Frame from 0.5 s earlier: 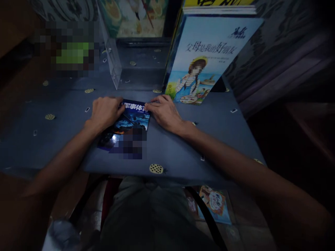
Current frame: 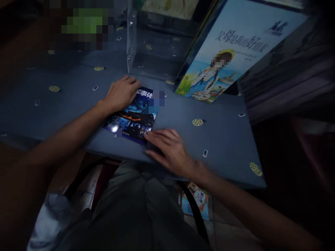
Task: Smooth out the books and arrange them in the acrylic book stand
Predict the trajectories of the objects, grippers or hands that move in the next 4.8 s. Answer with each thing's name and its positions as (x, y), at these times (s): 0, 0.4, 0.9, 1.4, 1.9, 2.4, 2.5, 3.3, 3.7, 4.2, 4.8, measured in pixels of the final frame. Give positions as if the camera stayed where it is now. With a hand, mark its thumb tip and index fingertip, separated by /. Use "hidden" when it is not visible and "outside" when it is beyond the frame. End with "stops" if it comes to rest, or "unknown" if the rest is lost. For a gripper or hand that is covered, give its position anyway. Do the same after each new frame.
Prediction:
dark blue book with tank cover: (133, 113) (126, 113) (127, 112) (135, 109) (134, 109) (137, 107) (137, 106) (142, 105) stops
left hand: (136, 91)/(140, 90) (138, 87)/(144, 86) (128, 103)/(125, 93) (137, 104)/(138, 93) (137, 104)/(140, 93) (158, 122)/(156, 111) (158, 120)/(157, 114) (161, 118)/(160, 112) (163, 117)/(161, 113) (164, 116)/(162, 112) (160, 120)/(160, 114)
right hand: (147, 146)/(141, 135) (128, 152)/(119, 146) (140, 88)/(132, 84) (155, 99)/(150, 91) (155, 123)/(153, 109) (173, 105)/(164, 102) (174, 105)/(165, 103) (179, 110)/(170, 106) stops

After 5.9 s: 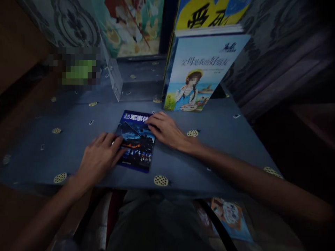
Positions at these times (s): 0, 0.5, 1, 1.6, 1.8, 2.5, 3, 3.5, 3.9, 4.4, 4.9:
dark blue book with tank cover: (135, 138) (133, 134) (136, 132) (137, 133) (137, 132) (134, 134) stops
left hand: (126, 149)/(124, 141) (140, 162)/(145, 154) (141, 161)/(145, 156) (142, 162)/(146, 156) (143, 162)/(146, 156) (143, 152)/(145, 151) (148, 116)/(154, 112) (118, 109)/(125, 108) (114, 114)/(120, 114) (119, 117)/(120, 115) (119, 121)/(121, 113)
right hand: (147, 124)/(143, 124) (146, 143)/(140, 133) (161, 152)/(147, 152) (161, 155)/(148, 156) (161, 155)/(148, 156) (151, 160)/(144, 155) (149, 167)/(144, 156) (150, 157)/(144, 150) (128, 123)/(125, 113) (142, 141)/(142, 120) (148, 163)/(145, 128)

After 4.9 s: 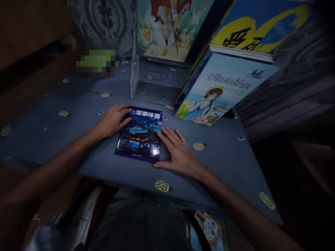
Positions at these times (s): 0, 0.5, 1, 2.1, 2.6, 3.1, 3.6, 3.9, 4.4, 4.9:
dark blue book with tank cover: (141, 132) (142, 132) (142, 131) (149, 128) (149, 128) (150, 127) (153, 119) (157, 106) (145, 125) (146, 132)
left hand: (131, 118)/(132, 111) (128, 149)/(130, 119) (130, 121)/(130, 114) (133, 119)/(135, 112) (133, 118)/(134, 111) (132, 117)/(135, 111) (132, 112)/(133, 103) (133, 101)/(135, 93) (128, 123)/(132, 122) (132, 124)/(139, 121)
right hand: (152, 166)/(155, 131) (152, 165)/(155, 130) (153, 167)/(156, 130) (166, 147)/(162, 128) (166, 145)/(161, 130) (167, 145)/(162, 130) (172, 131)/(167, 121) (175, 121)/(169, 112) (172, 133)/(164, 135) (174, 138)/(167, 143)

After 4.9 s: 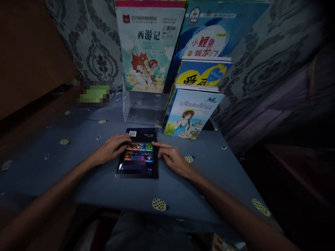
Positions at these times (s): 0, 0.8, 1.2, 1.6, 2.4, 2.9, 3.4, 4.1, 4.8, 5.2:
left hand: (126, 146)/(132, 142) (135, 143)/(134, 135) (146, 160)/(156, 160) (143, 174)/(158, 175) (123, 157)/(128, 149) (124, 177)/(131, 157) (113, 168)/(130, 166) (131, 124)/(129, 128) (128, 140)/(130, 138) (128, 140)/(131, 138)
right hand: (164, 154)/(159, 160) (153, 139)/(149, 134) (153, 140)/(148, 131) (151, 145)/(148, 136) (153, 178)/(149, 160) (152, 180)/(148, 161) (158, 172)/(150, 160) (154, 160)/(163, 164) (140, 149)/(138, 146) (150, 141)/(150, 138)

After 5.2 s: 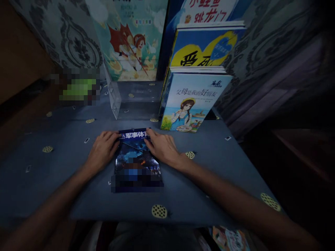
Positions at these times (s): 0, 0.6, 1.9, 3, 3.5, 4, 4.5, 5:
left hand: (119, 141)/(122, 138) (117, 141)/(119, 136) (119, 139)/(119, 134) (113, 140)/(116, 132) (113, 139)/(117, 132) (117, 138)/(115, 130) (128, 151)/(133, 144) (143, 166)/(150, 157)
right hand: (145, 140)/(145, 135) (148, 158)/(146, 148) (150, 155)/(147, 142) (150, 154)/(148, 145) (151, 155)/(148, 145) (151, 153)/(149, 146) (156, 148)/(152, 146) (154, 143)/(144, 140)

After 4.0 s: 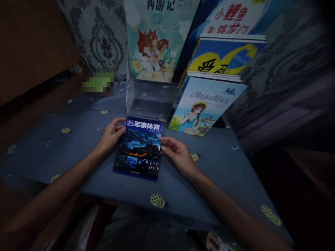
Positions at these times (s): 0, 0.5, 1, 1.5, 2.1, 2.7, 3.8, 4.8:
dark blue book with tank cover: (140, 146) (140, 147) (140, 146) (142, 146) (139, 148) (139, 147) (139, 135) (141, 129)
left hand: (129, 128)/(127, 122) (136, 142)/(141, 137) (148, 158)/(156, 151) (146, 171)/(159, 173) (148, 181)/(154, 178) (152, 157)/(143, 151) (129, 115)/(128, 114) (111, 112)/(125, 116)
right hand: (158, 147)/(157, 140) (163, 144)/(159, 141) (161, 139)/(152, 135) unknown

